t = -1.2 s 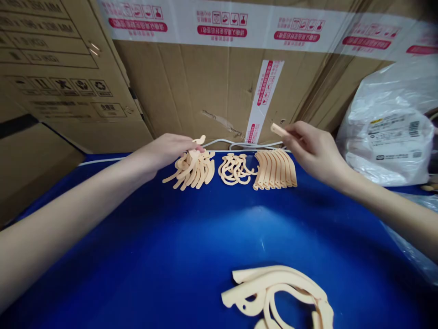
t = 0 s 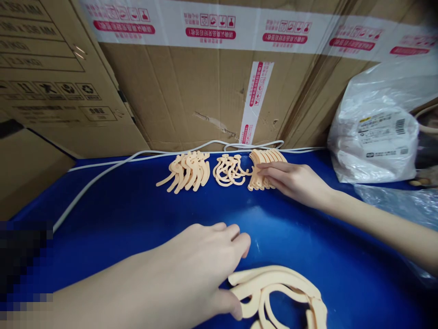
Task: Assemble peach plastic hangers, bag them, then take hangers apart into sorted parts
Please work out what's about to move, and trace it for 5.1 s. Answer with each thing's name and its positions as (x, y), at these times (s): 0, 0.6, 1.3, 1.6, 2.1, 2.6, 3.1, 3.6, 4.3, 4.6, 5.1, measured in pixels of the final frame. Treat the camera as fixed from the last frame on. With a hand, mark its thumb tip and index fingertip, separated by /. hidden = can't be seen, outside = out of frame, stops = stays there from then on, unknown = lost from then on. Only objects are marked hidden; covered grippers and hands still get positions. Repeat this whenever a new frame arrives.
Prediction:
peach plastic folding hanger: (287, 288) (292, 278) (312, 247) (355, 257) (335, 216) (344, 218) (343, 214) (325, 200) (237, 183) (232, 186) (230, 191)
small peach hanger end piece: hidden hidden hidden hidden (192, 215) (202, 206) (172, 161) hidden hidden hidden hidden
left hand: (247, 307)/(246, 269) (242, 248)/(236, 254) (244, 187)/(229, 214) (220, 162)/(207, 187) (218, 186)/(198, 192) (206, 213)/(202, 210) (182, 166)/(176, 169) (201, 152)/(194, 159) (262, 210)/(257, 201) (242, 206)/(256, 185) (249, 200)/(256, 197)
right hand: (269, 177)/(258, 177) (262, 190)/(254, 186) (266, 198)/(256, 199) (267, 195)/(262, 216) (268, 168)/(256, 180) (271, 167)/(258, 184) (270, 164)/(256, 178) (281, 150)/(272, 150) (275, 170)/(296, 160) (260, 188)/(273, 187) (267, 183)/(262, 178)

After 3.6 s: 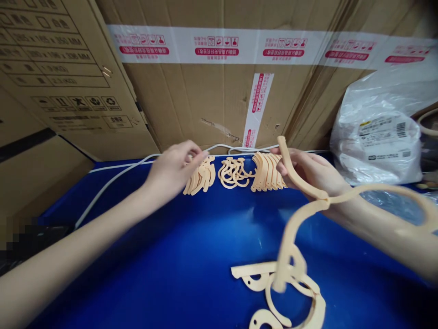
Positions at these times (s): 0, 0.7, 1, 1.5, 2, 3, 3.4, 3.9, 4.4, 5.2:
peach plastic folding hanger: (323, 199) (240, 183) (236, 186) (234, 190) (229, 195) (229, 216) (255, 178) (318, 200) (268, 182) (257, 193)
left hand: (208, 155)/(201, 161) (263, 207)/(259, 199) (245, 204)/(257, 185) (251, 197)/(257, 194) (246, 203)/(243, 202) (253, 179)/(234, 193) (240, 170)/(235, 189) (235, 156)/(231, 171) (240, 159)/(244, 189) (244, 191)/(248, 210)
right hand: (281, 153)/(273, 153) (274, 171)/(293, 162) (262, 187)/(274, 187) (267, 183)/(263, 179) (277, 158)/(272, 160) (256, 157)/(257, 164) (253, 181)/(252, 187) (269, 157)/(266, 172) (298, 148)/(304, 146) (258, 192)/(257, 201)

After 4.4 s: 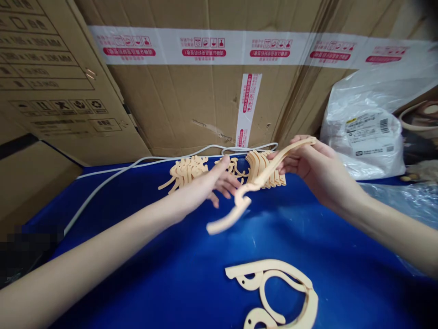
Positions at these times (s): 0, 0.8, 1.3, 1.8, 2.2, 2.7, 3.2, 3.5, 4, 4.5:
peach plastic folding hanger: (260, 181) (249, 193) (277, 149) (277, 169) hidden hidden hidden hidden hidden hidden
peach plastic folding hanger: (282, 292) (282, 292) (282, 292) (282, 292) (282, 292) (279, 278) (282, 246) (292, 232) (256, 196) (233, 186)
left hand: (231, 159)/(236, 189) (236, 191)/(239, 210) (183, 159)/(182, 164) (182, 158)/(170, 167) (242, 264)/(233, 251) (233, 239)/(225, 242) (232, 193)/(226, 209) (210, 180)/(206, 189) (197, 157)/(203, 168) (249, 208)/(252, 183)
right hand: (286, 147)/(292, 144) (250, 191)/(250, 200) (277, 150)/(275, 149) (271, 168)/(266, 167) (264, 186)/(258, 187) (242, 243)/(245, 237) (241, 196)/(238, 190) (243, 182)/(243, 196) (282, 145)/(282, 149) (266, 179)/(259, 180)

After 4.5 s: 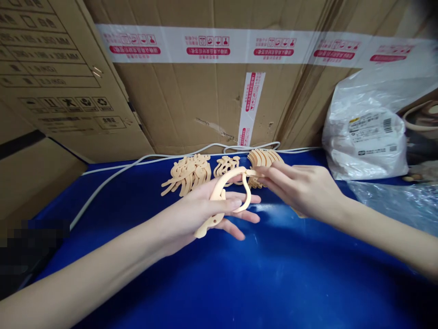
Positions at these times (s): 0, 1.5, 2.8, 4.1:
peach plastic folding hanger: (236, 183) (221, 196) (229, 207) (261, 172)
left hand: (252, 204)/(255, 180) (237, 175)/(231, 196) (230, 171)/(222, 187) (233, 177)/(218, 198)
right hand: (268, 177)/(262, 178) (269, 151)/(271, 149) (275, 161)/(269, 157) (262, 170)/(257, 173)

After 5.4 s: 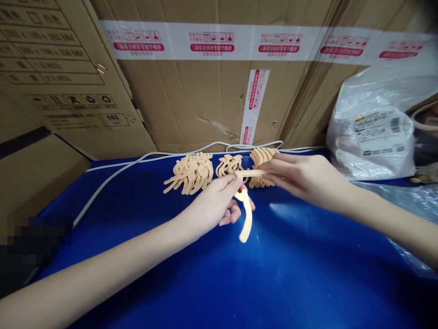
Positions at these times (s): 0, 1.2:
peach plastic folding hanger: (246, 183) (291, 156)
left hand: (241, 178)/(243, 190) (198, 155)/(194, 158)
right hand: (267, 175)/(264, 174) (289, 157)/(288, 155)

